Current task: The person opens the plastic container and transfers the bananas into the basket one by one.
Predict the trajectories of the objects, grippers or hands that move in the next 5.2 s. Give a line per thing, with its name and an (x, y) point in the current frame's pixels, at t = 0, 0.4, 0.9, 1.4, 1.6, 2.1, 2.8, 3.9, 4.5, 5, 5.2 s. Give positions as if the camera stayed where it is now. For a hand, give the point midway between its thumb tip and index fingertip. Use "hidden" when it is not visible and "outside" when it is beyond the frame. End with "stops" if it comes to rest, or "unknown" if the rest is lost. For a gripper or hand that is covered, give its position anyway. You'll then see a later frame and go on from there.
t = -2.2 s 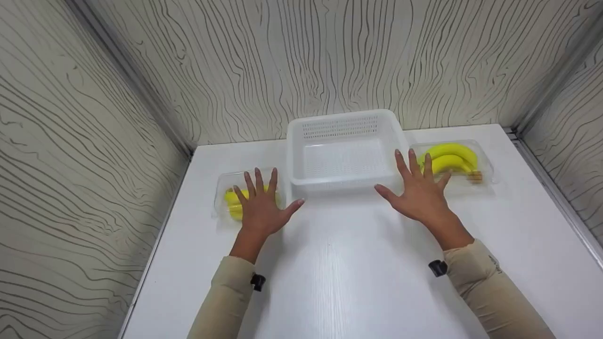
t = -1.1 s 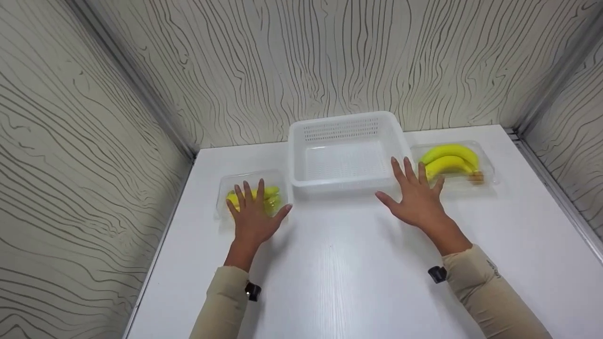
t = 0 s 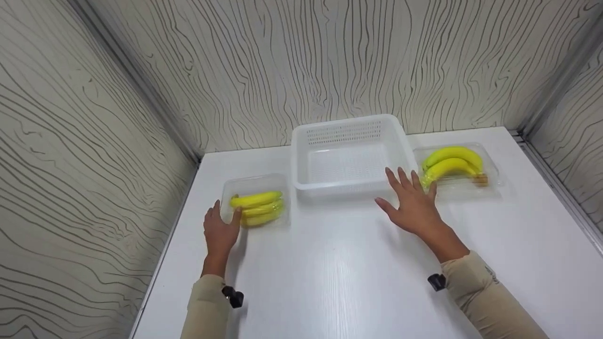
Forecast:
clear plastic clamshell container: (255, 200) (255, 200) (257, 201) (263, 207) (263, 207) (262, 209) (260, 210) (264, 214) stops
bunch of three yellow bananas: (257, 208) (257, 208) (259, 209) (264, 216) (263, 216) (263, 216) (262, 217) (265, 221) stops
left hand: (236, 214) (236, 214) (237, 215) (241, 220) (241, 221) (242, 221) (238, 221) (240, 224) stops
right hand: (388, 193) (376, 196) (334, 206) (302, 217) (297, 211) (293, 206) (292, 207) (295, 211) stops

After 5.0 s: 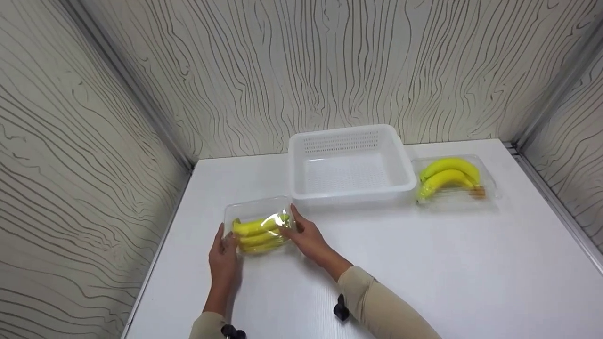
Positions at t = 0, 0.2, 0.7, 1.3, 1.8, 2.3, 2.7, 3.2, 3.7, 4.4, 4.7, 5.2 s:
clear plastic clamshell container: (260, 226) (260, 226) (262, 229) (264, 232) (266, 234) (270, 236) (274, 238) (281, 240) (289, 240) (305, 241) (310, 241) (312, 242)
bunch of three yellow bananas: (261, 234) (261, 234) (263, 237) (264, 240) (266, 242) (270, 244) (274, 246) (280, 247) (289, 248) (306, 249) (311, 250) (313, 250)
right hand: (294, 223) (294, 224) (297, 226) (299, 229) (302, 232) (305, 234) (310, 235) (316, 237) (325, 238) (342, 239) (349, 240) (351, 240)

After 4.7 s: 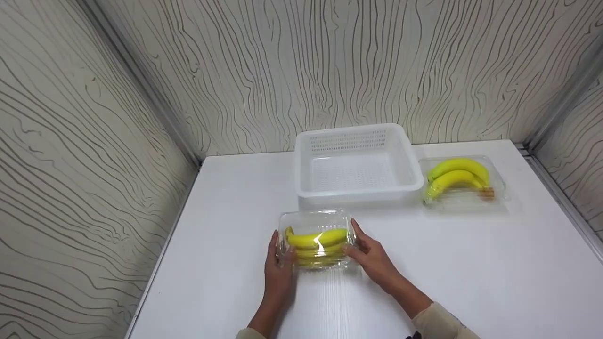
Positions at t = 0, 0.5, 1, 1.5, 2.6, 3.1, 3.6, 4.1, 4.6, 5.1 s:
left hand: (291, 245) (293, 247) (296, 251) stops
right hand: (354, 239) (356, 239) (357, 239) (358, 239) (327, 248) (318, 251) stops

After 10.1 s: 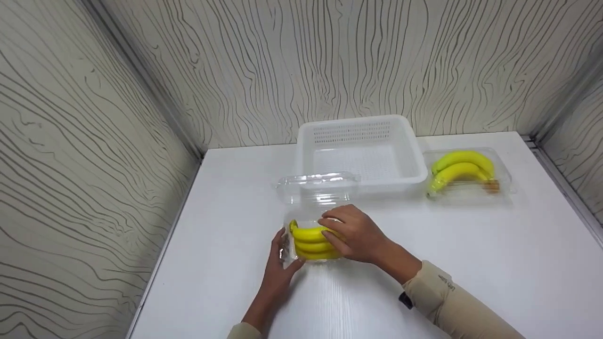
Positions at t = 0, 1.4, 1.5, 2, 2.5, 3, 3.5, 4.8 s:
bunch of three yellow bananas: (322, 242) (320, 243) (320, 243) (321, 244) (322, 247) (321, 244) (324, 239) (348, 194)
right hand: (328, 237) (324, 246) (324, 246) (323, 247) (324, 249) (326, 245) (331, 241) (364, 202)

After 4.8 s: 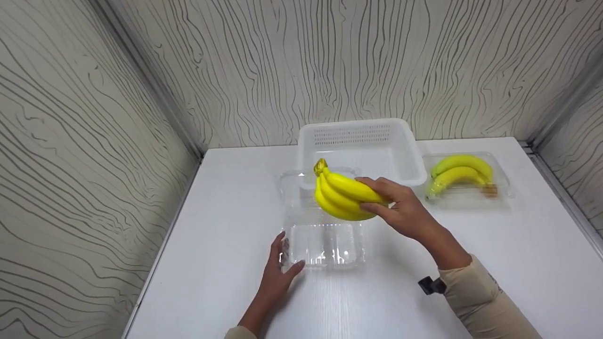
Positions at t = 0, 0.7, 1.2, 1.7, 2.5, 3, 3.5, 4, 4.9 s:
bunch of three yellow bananas: (349, 195) (368, 168) (378, 153) (369, 152) (352, 158) (343, 163) (337, 166) (329, 166) (330, 167)
right hand: (365, 203) (386, 174) (394, 156) (381, 152) (362, 160) (353, 167) (348, 171) (342, 171) (369, 155)

